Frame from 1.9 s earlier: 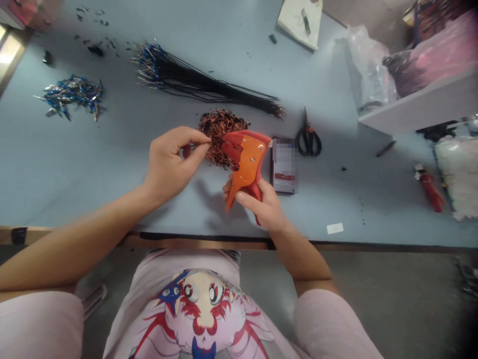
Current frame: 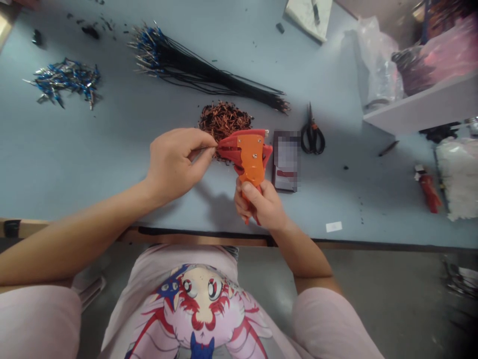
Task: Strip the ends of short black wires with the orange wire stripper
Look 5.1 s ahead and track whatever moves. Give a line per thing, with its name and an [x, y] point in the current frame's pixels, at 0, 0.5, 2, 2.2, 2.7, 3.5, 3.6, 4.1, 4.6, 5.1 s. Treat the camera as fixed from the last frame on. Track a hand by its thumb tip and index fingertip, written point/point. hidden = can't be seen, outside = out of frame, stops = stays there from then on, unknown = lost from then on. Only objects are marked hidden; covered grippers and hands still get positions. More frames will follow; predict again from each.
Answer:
orange wire stripper: [252, 163] [248, 163] [265, 166] [261, 168] [277, 151] [250, 164] [250, 165] [254, 167] stops
short black wire: [203, 149] [200, 144] [231, 184] [233, 186] [198, 150] [203, 135] [203, 137] [209, 147] [208, 148] [211, 153]
left hand: [212, 148]/[214, 151] [205, 142]/[208, 147] [226, 185]/[220, 189] [228, 190]/[219, 195] [203, 150]/[204, 157] [212, 136]/[208, 141] [213, 138]/[209, 144] [217, 148]/[217, 152] [217, 149]/[216, 152] [218, 155]/[217, 158]
right hand: [241, 182]/[242, 194] [244, 195]/[230, 180] [241, 185]/[243, 182] [240, 189]/[241, 185] [250, 179]/[256, 174] [241, 195]/[232, 174] [241, 193]/[230, 174] [247, 196]/[233, 185] [244, 191]/[237, 190] [243, 191]/[251, 201]

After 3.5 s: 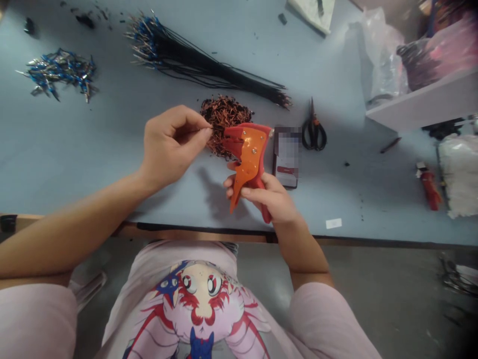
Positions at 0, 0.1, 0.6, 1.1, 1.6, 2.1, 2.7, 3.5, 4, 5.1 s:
orange wire stripper: [250, 160] [250, 160] [254, 162] [255, 163] [257, 163] [294, 147] [269, 165] [263, 148] [258, 150] [269, 144]
short black wire: [202, 129] [202, 131] [208, 141] [208, 143] [210, 147] [224, 161] [236, 184] [204, 139] [214, 154] [216, 158]
left hand: [211, 130]/[207, 135] [213, 131]/[208, 138] [216, 142]/[216, 147] [217, 144]/[216, 146] [218, 150]/[217, 153] [221, 162]/[223, 167] [229, 186]/[225, 191] [213, 142]/[210, 147] [217, 157]/[217, 159] [218, 161]/[219, 161]
right hand: [240, 191]/[232, 169] [241, 189]/[230, 170] [247, 191]/[233, 180] [244, 186]/[237, 185] [243, 186]/[251, 196] [258, 174]/[264, 163] [244, 188]/[245, 185] [250, 171]/[250, 154] [246, 177]/[245, 161] [265, 187]/[251, 154]

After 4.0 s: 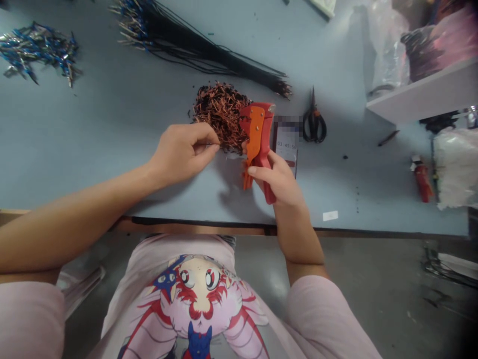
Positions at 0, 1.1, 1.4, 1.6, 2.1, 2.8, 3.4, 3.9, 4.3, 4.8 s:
orange wire stripper: [258, 140] [269, 133] [262, 138] [254, 142] [255, 146] [256, 150] [256, 152] [258, 150] [269, 135] [216, 181]
short black wire: [211, 145] [214, 149] [196, 118] [195, 111] [201, 122] [204, 129] [204, 131] [204, 134] [190, 116] [189, 138]
left hand: [214, 148]/[215, 150] [215, 152]/[216, 153] [208, 117]/[203, 122] [207, 108]/[198, 116] [210, 120]/[209, 128] [212, 130]/[215, 134] [211, 130]/[211, 136] [215, 136]/[212, 141] [198, 115]/[197, 125] [220, 152]/[217, 156]
right hand: [244, 168]/[244, 152] [264, 178]/[251, 144] [257, 180]/[247, 154] [246, 174]/[237, 159] [244, 182]/[234, 168] [245, 185]/[233, 175] [243, 183]/[236, 181] [246, 179]/[242, 186] [250, 167]/[254, 147] [225, 182]/[234, 162]

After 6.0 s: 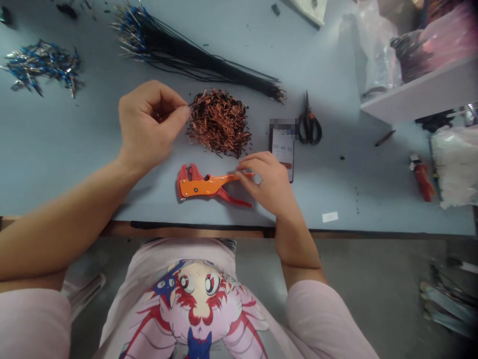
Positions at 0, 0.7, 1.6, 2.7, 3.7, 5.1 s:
orange wire stripper: [209, 185] [237, 140] [240, 155] [239, 157] [239, 158] [235, 155]
short black wire: [181, 108] [179, 82] [210, 160] [210, 161] [210, 164] [214, 155]
left hand: [194, 107]/[182, 113] [186, 84]/[185, 94] [221, 162]/[229, 164] [226, 162]/[233, 159] [225, 165]/[232, 165] [216, 157]/[217, 153]
right hand: [237, 173]/[236, 171] [243, 173]/[235, 157] [262, 188]/[227, 177] [278, 178]/[230, 183] [256, 180]/[229, 186] [251, 145]/[228, 164]

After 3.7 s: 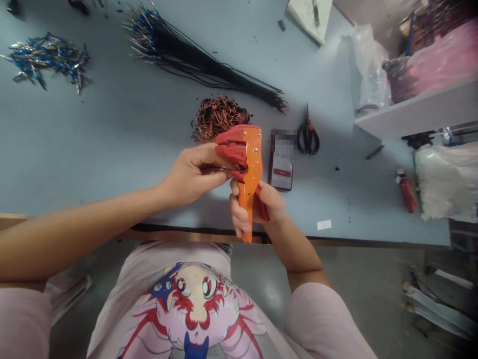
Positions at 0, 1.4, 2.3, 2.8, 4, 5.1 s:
orange wire stripper: [250, 168] [241, 163] [287, 145] [257, 154] [249, 159] [253, 159]
short black wire: [217, 170] [220, 160] [203, 131] [201, 128] [206, 141] [209, 142]
left hand: [232, 172]/[238, 172] [222, 163]/[222, 159] [205, 137]/[212, 134] [207, 130]/[211, 134] [212, 144]/[213, 150] [213, 142]/[215, 148]
right hand: [262, 188]/[234, 191] [256, 152]/[232, 170] [272, 176]/[256, 157] [252, 173]/[240, 168] [244, 173]/[240, 186] [248, 181]/[233, 186]

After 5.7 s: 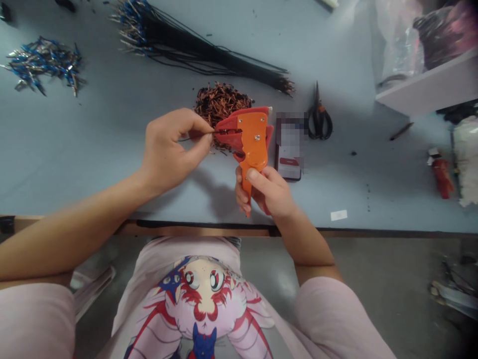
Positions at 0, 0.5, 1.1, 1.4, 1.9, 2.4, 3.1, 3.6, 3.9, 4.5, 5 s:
orange wire stripper: [254, 148] [269, 136] [280, 137] [292, 123] [263, 136] [256, 149] [253, 152] [252, 150] [257, 148] [263, 146] [211, 184]
short black wire: [205, 133] [202, 131] [228, 170] [198, 131] [205, 132] [206, 131] [207, 134] [206, 136] [204, 130] stops
left hand: [208, 133]/[210, 141] [205, 132]/[207, 141] [222, 168]/[223, 172] [202, 130]/[200, 137] [211, 132]/[209, 138] [212, 132]/[213, 137] [211, 135]/[209, 142] [212, 137]/[210, 144] [212, 129]/[209, 135] [208, 129]/[207, 134] [206, 128]/[206, 132]
right hand: [246, 169]/[241, 182] [259, 164]/[242, 159] [240, 171]/[246, 169] [250, 159]/[263, 145] [250, 166]/[248, 156] [247, 185]/[237, 169] [243, 177]/[236, 175] [242, 175]/[244, 183] [248, 184]/[235, 172] [250, 179]/[239, 169] [215, 194]/[215, 173]

